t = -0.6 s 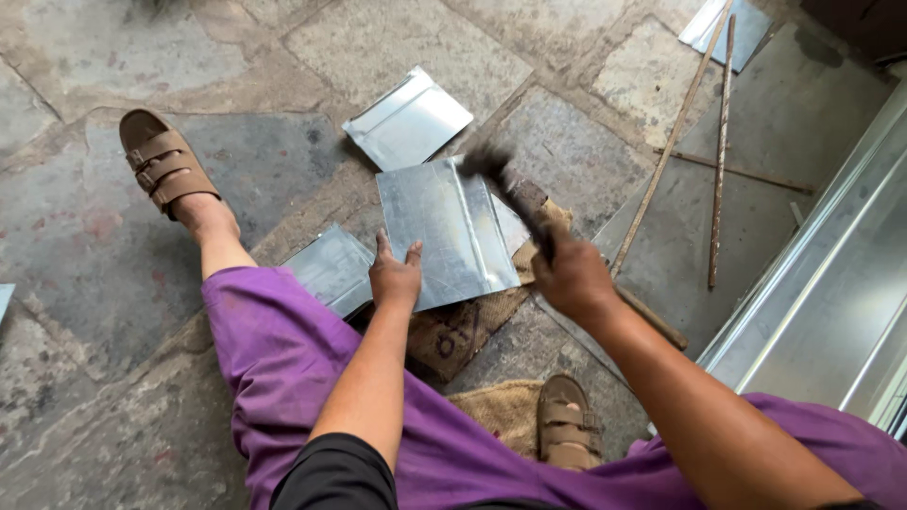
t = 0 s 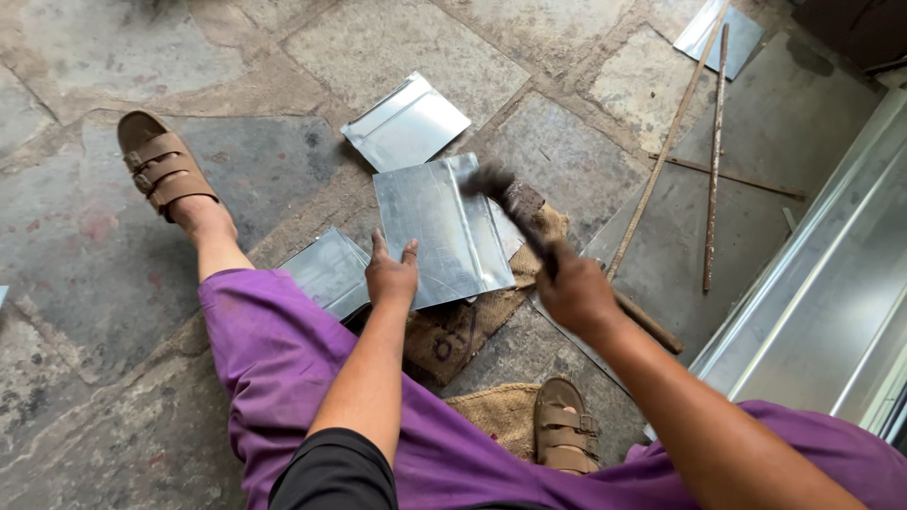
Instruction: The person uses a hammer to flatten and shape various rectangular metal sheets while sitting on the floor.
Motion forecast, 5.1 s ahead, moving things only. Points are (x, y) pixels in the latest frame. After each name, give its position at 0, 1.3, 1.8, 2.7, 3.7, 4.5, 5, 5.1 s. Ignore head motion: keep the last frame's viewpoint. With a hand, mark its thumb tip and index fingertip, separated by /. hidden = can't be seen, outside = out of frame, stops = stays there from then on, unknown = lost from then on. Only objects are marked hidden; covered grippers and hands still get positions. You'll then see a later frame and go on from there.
ball-peen hammer with dark handle: (519, 217) (517, 251) (554, 216) (680, 158) (572, 119) (494, 237) (566, 209) (497, 243)
rectangular ridged metal sheet: (442, 231) (439, 226) (431, 216) (406, 125) stops
rectangular ridged metal sheet: (326, 273) (326, 273) (326, 273) (438, 259) (450, 270) (448, 267) stops
left hand: (418, 238)/(370, 226) (412, 233)/(372, 226) (401, 216)/(383, 217) (402, 265)/(375, 268) (425, 290)/(382, 267) (422, 285)/(382, 263) stops
right hand: (545, 270)/(548, 262) (545, 299)/(550, 290) (567, 271)/(569, 271) (660, 190)/(656, 200) (555, 178)/(556, 155) (506, 241)/(507, 224) (543, 222)/(545, 203) (510, 248)/(508, 230)

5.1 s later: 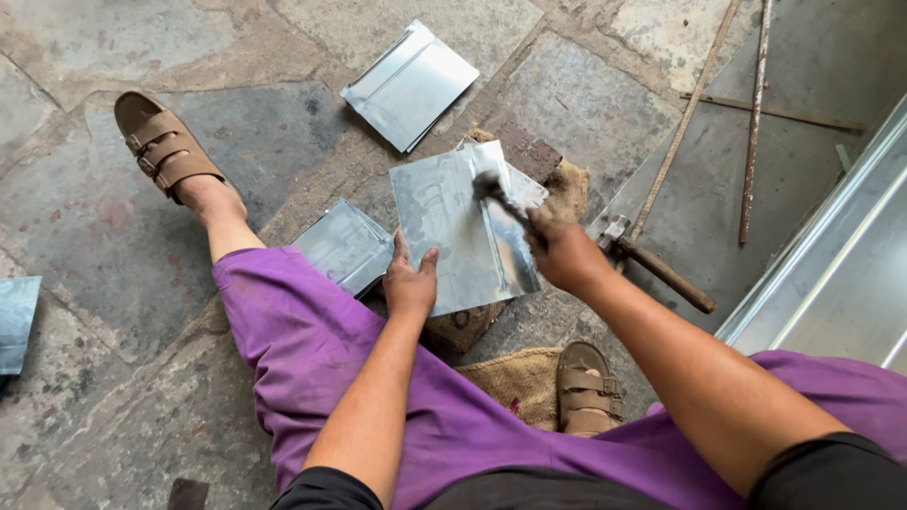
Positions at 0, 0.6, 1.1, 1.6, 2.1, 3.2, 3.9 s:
ball-peen hammer with dark handle: (510, 208) (513, 216) (614, 179) (671, 104) (539, 120) (528, 203) (537, 234)
rectangular ridged metal sheet: (463, 228) (462, 224) (460, 214) (454, 206) (450, 199) (433, 190) (404, 190)
left hand: (434, 249)/(394, 228) (433, 244)/(395, 227) (430, 235)/(392, 225) (425, 225)/(388, 215) (422, 220)/(385, 213) (411, 210)/(376, 210) (385, 210)/(356, 212)
right hand: (525, 213)/(522, 193) (531, 221)/(529, 187) (580, 198)/(583, 178) (613, 171)/(632, 136) (557, 182)/(563, 138) (542, 243)/(539, 209) (548, 255)/(549, 230)

